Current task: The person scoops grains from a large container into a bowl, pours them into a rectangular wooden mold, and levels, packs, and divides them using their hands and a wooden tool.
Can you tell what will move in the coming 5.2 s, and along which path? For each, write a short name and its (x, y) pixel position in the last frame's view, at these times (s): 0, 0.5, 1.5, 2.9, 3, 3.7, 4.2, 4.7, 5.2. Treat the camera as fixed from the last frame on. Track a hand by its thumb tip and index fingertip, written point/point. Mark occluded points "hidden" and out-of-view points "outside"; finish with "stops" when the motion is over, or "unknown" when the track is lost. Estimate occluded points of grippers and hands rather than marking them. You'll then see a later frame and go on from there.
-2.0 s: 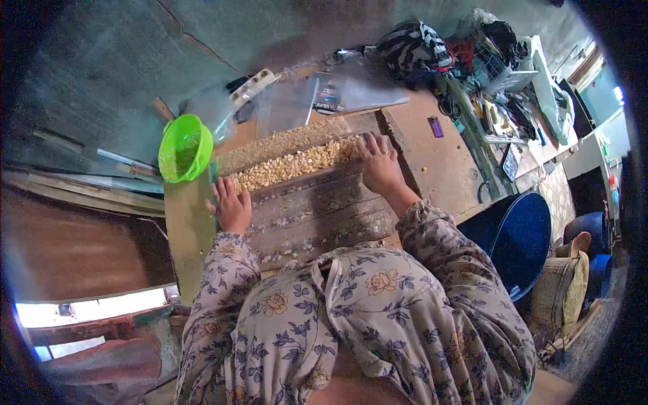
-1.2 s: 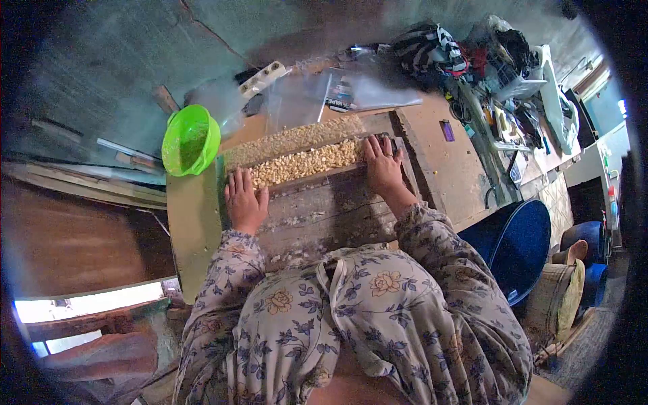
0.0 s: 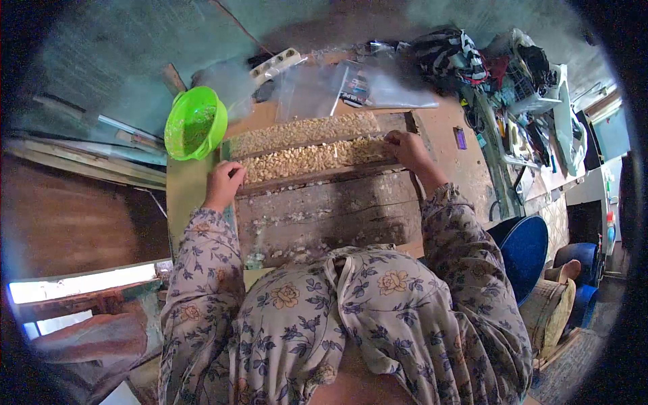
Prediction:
small dark-bladed knife: hidden hidden hidden (490, 177) (489, 198) (495, 196) (333, 162) (312, 165) (283, 166)
left hand: (243, 171)/(241, 169) (242, 168)/(237, 147) (285, 165)/(290, 156) (319, 167)/(322, 145) (318, 166)/(321, 146) (318, 184)/(319, 152) (300, 191)/(300, 160) (278, 196)/(270, 165) (261, 202)/(249, 171)
right hand: (386, 143)/(389, 138) (383, 139)/(378, 112) (378, 152)/(377, 145) (484, 188)/(488, 187) (491, 201)/(498, 203) (491, 204)/(489, 204) (347, 172)/(341, 159) (326, 174)/(322, 163) (301, 174)/(293, 162)

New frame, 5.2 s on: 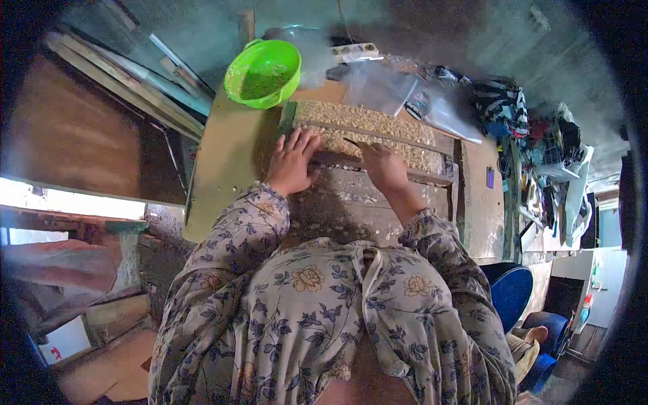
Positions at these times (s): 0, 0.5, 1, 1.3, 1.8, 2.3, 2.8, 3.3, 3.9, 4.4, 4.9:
small dark-bladed knife: (353, 144) (330, 139) (316, 138) (322, 135) (456, 177) (447, 175) (429, 167) (470, 177) (503, 250) hidden hidden
left hand: (316, 171)/(317, 137) (309, 173)/(307, 137) (306, 171)/(301, 138) (308, 172)/(302, 139) (409, 174)/(417, 149) (403, 174)/(413, 147) (384, 170)/(395, 140) (388, 174)/(397, 143) (432, 196)/(452, 167) (287, 139)/(274, 135) (292, 135)/(282, 131)
right hand: (369, 156)/(364, 143) (347, 151)/(340, 139) (332, 148)/(326, 138) (337, 149)/(333, 140) (460, 186)/(461, 179) (454, 188)/(451, 181) (439, 183)/(437, 171) (467, 186)/(471, 177) (498, 253)/(501, 252) (462, 179)/(464, 175) (461, 165)/(467, 163)

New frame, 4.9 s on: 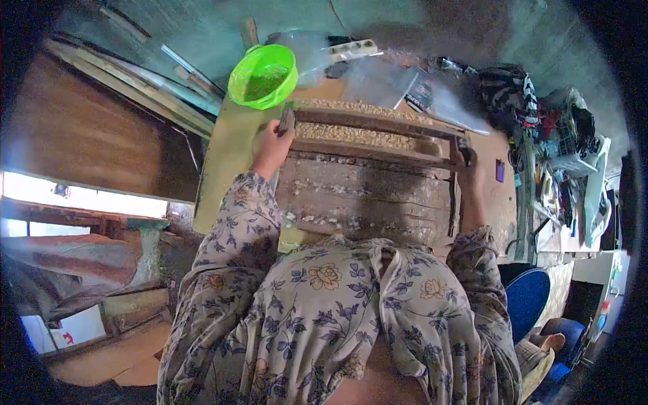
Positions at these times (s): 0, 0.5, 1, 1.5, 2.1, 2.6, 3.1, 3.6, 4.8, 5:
rectangular wooden mold frame: (375, 138) (369, 185) (363, 175) (365, 172) (364, 171) (366, 169) stops
clear plastic sheet: (383, 83) (383, 83) (383, 83) (383, 83) (383, 83) (383, 83) (383, 83) (383, 83) (390, 41) (401, 39)
left hand: (290, 129)/(282, 126) (288, 183)/(278, 175) (295, 139)/(290, 140) (295, 136)/(292, 140) (290, 134)/(287, 139) (295, 115)/(292, 121) (293, 115)/(292, 119) (285, 134)/(280, 129) (301, 174)/(284, 145) (301, 176)/(284, 149)
right hand: (457, 152)/(465, 150) (447, 204)/(459, 198) (411, 203)/(413, 189) (416, 198)/(412, 189) (413, 198)/(412, 186) (404, 197)/(409, 181) (404, 197)/(411, 184) (408, 194)/(413, 180) (422, 40)/(421, 41) (437, 37)/(437, 34)

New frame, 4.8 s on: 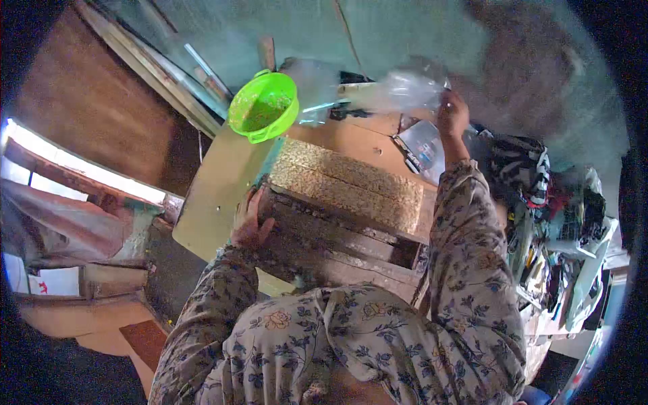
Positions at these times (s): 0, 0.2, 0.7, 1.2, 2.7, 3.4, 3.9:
clear plastic sheet: (400, 93) (409, 95) (462, 124) (487, 254) (340, 263) (329, 245) (318, 249)
left hand: (271, 219)/(260, 188) (271, 222)/(259, 192) (301, 214)/(277, 173) (383, 258)/(421, 264) (280, 188)/(282, 184) (270, 170)/(270, 153) (250, 200)/(254, 190)
right hand: (434, 97)/(434, 98) (449, 98)/(450, 94) (521, 104)/(524, 99) (581, 241)/(583, 246) (440, 268)/(443, 266) (434, 247)/(445, 230) (415, 286)/(416, 259)

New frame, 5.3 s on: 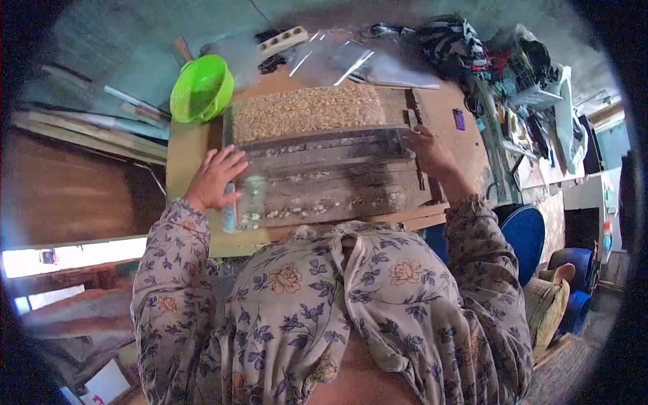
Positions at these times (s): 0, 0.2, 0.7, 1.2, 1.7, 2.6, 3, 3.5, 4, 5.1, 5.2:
green plastic colander bowl: (201, 89) (201, 89) (201, 89) (201, 89) (201, 89) (197, 91) (195, 71) (496, 251) (514, 306) (474, 232) (470, 228)
narrow wooden stick: (416, 149) (416, 149) (416, 149) (418, 144) (432, 163) (398, 143) stops
left hand: (236, 194)/(245, 163) (241, 193)/(247, 163) (252, 181)/(247, 164) (257, 181)/(247, 168) (313, 174)/(314, 144) (194, 114)/(205, 119) (189, 104)/(194, 102) (448, 248)/(449, 236) (490, 273)/(489, 259) (507, 217)/(509, 209) (507, 218)/(510, 209)
right hand: (425, 151)/(407, 139) (412, 151)/(396, 144) (399, 145)/(400, 144) (422, 160)/(423, 159) (428, 174)/(435, 158) (365, 177)/(369, 156) (364, 220)/(372, 198) (496, 286)/(497, 261) (504, 321)/(505, 321) (459, 238)/(466, 238) (458, 235)/(462, 233)

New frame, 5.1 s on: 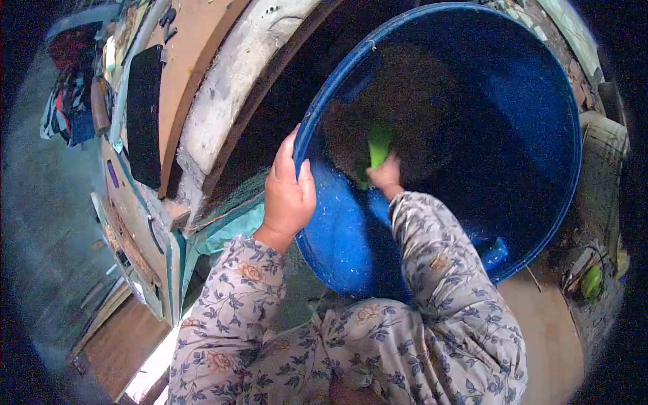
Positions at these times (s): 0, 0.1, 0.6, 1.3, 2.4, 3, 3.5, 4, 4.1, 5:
green plastic colander bowl: (377, 148) (363, 150) (370, 167) outside outside outside outside (149, 377) (145, 375) (125, 351)
left hand: (304, 161)/(293, 131) (305, 162)/(293, 132) (305, 165)/(292, 132) (388, 315)/(402, 304) (364, 341)/(380, 328) outside (195, 403)/(183, 386) (159, 376)/(153, 357) (156, 374)/(150, 355) (137, 348)/(136, 331)
right hand: (367, 169)/(392, 150) (359, 167)/(378, 149) (414, 182)/(408, 139) unknown

